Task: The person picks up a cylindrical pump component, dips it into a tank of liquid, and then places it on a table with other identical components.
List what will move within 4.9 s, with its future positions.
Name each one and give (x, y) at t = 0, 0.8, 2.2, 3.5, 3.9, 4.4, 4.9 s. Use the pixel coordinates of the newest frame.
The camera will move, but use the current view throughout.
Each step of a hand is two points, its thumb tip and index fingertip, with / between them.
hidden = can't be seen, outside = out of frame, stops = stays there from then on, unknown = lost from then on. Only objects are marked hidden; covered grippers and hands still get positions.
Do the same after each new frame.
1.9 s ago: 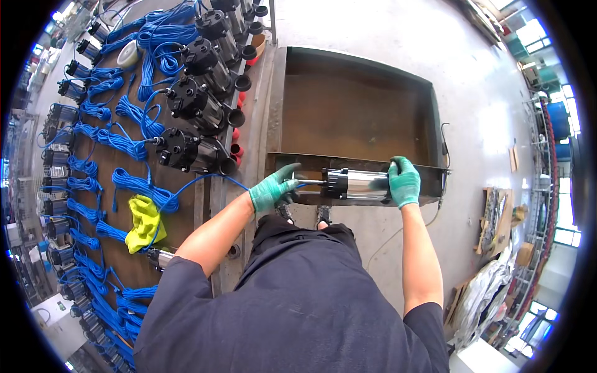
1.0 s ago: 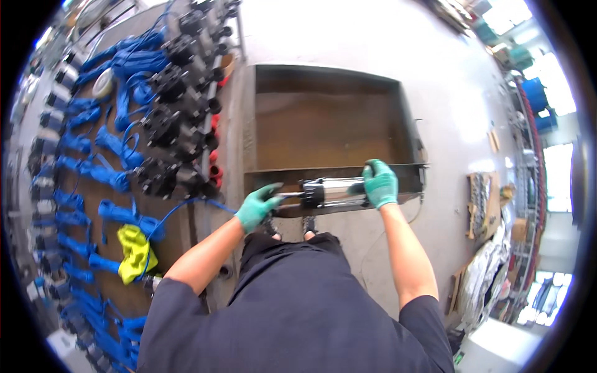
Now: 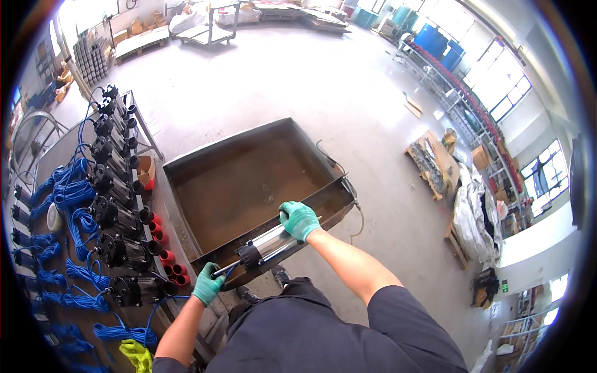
thin air hose with metal coupler: (358, 207) (358, 207) (358, 207) (229, 315) (228, 313) (227, 316) (224, 309)
left hand: (225, 275)/(221, 269) (225, 274)/(217, 266) (215, 279)/(198, 268) (191, 276)/(202, 280) (201, 267)/(209, 274) (206, 267)/(214, 275) (192, 268)/(200, 274)
right hand: (283, 212)/(284, 209) (283, 212)/(284, 209) (300, 203)/(301, 196) (286, 225)/(285, 219) unknown

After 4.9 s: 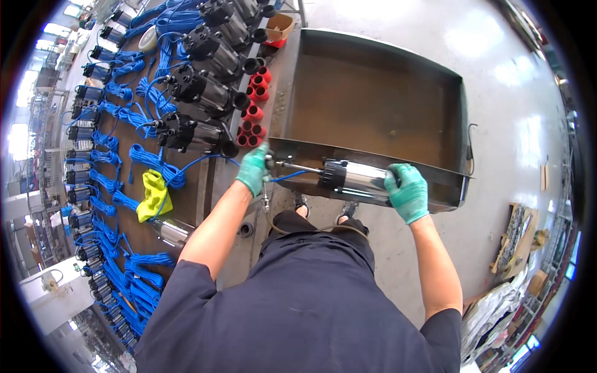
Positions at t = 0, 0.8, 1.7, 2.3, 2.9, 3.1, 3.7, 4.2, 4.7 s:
steel and black cylindrical pump: (359, 182) (350, 176) (364, 178) (405, 136) (372, 127) (369, 124) stops
metal T-handle rod fitting: (296, 167) (297, 169) (297, 169) (345, 112) (328, 115) (326, 114) stops
thin air hose with metal coupler: (266, 200) (458, 210) (456, 216) stops
left hand: (266, 142)/(270, 153) (297, 174)/(298, 179) (287, 190)/(274, 188) (303, 148)/(289, 153) (316, 121)/(310, 131) (314, 123)/(309, 133) (308, 122)/(299, 133) stops
right hand: (391, 176)/(394, 169) (458, 211)/(458, 213) (402, 183)/(398, 177) (441, 137)/(443, 132) (396, 123)/(397, 113) (391, 121)/(392, 111) (450, 148)/(451, 145) (445, 147)/(447, 152) (445, 148)/(446, 153)

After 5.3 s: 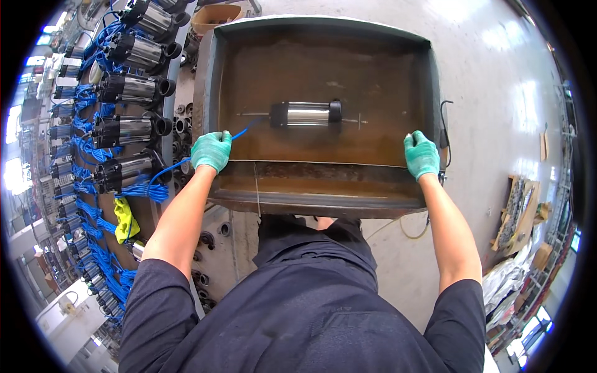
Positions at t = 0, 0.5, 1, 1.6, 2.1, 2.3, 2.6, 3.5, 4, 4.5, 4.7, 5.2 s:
steel and black cylindrical pump: (307, 114) (307, 114) (307, 114) (317, 111) (317, 112) (313, 116) (309, 121) (314, 125) (288, 143) (274, 197) (285, 197) (293, 196)
metal T-handle rod fitting: (254, 114) (254, 114) (254, 114) hidden hidden hidden hidden hidden (218, 118) (209, 211) (217, 203) (236, 187)
metal T-handle rod fitting: (354, 120) (354, 120) (354, 120) (357, 121) (353, 125) (350, 131) (341, 136) (339, 140) (333, 160) (349, 188) (356, 194) (360, 189)
left hand: (227, 131)/(224, 140) (228, 131)/(225, 140) (227, 131)/(223, 134) (325, 105)/(319, 102) (329, 113)/(323, 113) (321, 119)/(316, 116) (312, 125)/(308, 121) (306, 123)/(303, 121) (304, 152)/(283, 163) (331, 202)/(316, 205) (342, 208)/(331, 206) (231, 179)/(221, 168)

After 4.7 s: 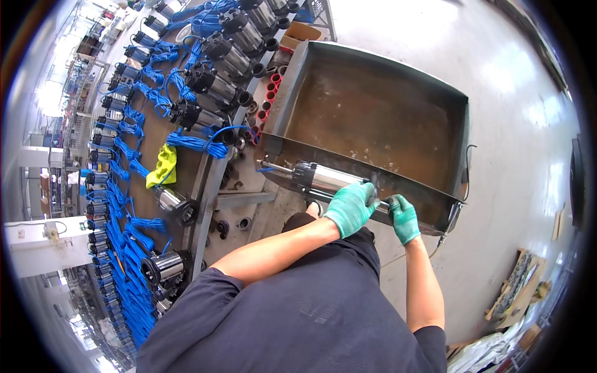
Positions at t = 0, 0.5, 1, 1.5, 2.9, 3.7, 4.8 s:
metal T-handle rod fitting: (277, 168) (288, 169) (289, 166) (289, 168) (288, 166) (276, 151) (271, 146)
metal T-handle rod fitting: (386, 204) (390, 204) (397, 204) (402, 207) (403, 203) (417, 213) hidden
left hand: (378, 200)/(370, 197) (291, 157)/(285, 147) (285, 153)/(283, 156) (284, 174)/(286, 162) (285, 155)/(288, 163) (264, 145)/(266, 156) (271, 185)/(263, 174)
right hand: (392, 198)/(388, 203) (389, 210)/(390, 204) (395, 211)/(401, 205) (403, 199)/(398, 207) (403, 199)/(400, 195) (416, 225)/(414, 220) (370, 189)/(385, 177)

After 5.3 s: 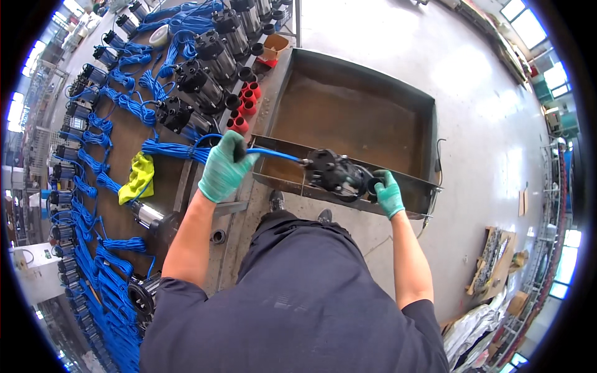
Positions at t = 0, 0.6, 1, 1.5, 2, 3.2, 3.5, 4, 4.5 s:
steel and black cylindrical pump: (340, 176) (366, 184) (367, 182) (317, 172) (318, 174) (163, 175) stops
steel and black cylindrical pump: (187, 119) (187, 119) (187, 119) (187, 119) (187, 119) (187, 119) (186, 120) (275, 147) (332, 175)
bundled blue power cable: (177, 151) (177, 151) (177, 151) (177, 153) (181, 153) (121, 162) stops
left hand: (256, 154)/(244, 147) (290, 166)/(293, 157) (279, 170)/(275, 162) (207, 165)/(196, 166) (212, 152)/(198, 151) (158, 128)/(159, 126) (167, 96)/(181, 99) (221, 115)/(242, 121) (278, 156)/(278, 160)
right hand: (376, 183)/(374, 176) (376, 192)/(380, 183) (375, 192)/(378, 182) (348, 173)/(350, 160) (350, 181)/(345, 170) (211, 168)/(215, 170) (291, 165)/(291, 169) (286, 171)/(281, 162) (374, 179)/(373, 168)

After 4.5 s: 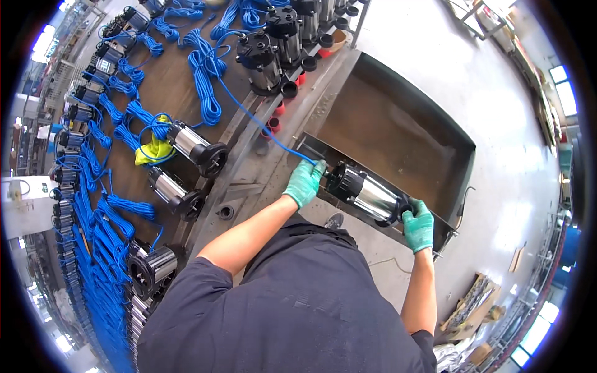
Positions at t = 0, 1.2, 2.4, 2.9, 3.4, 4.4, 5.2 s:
steel and black cylindrical pump: (368, 194) (375, 201) (357, 192) (355, 190) (354, 187) hidden (351, 187)
metal T-handle rod fitting: hidden hidden hidden (436, 240) (420, 229) (396, 219) (392, 217)
bundled blue power cable: (205, 93) (164, 84) (199, 96) stops
left hand: (325, 162)/(321, 165) (141, 75)/(137, 71) (334, 188)/(325, 173) stops
right hand: (407, 211)/(408, 200) (410, 208)/(411, 203) (421, 240)/(429, 240) (428, 247)/(433, 251) (422, 237)/(421, 232) (407, 212)/(393, 223) (403, 210)/(393, 227)

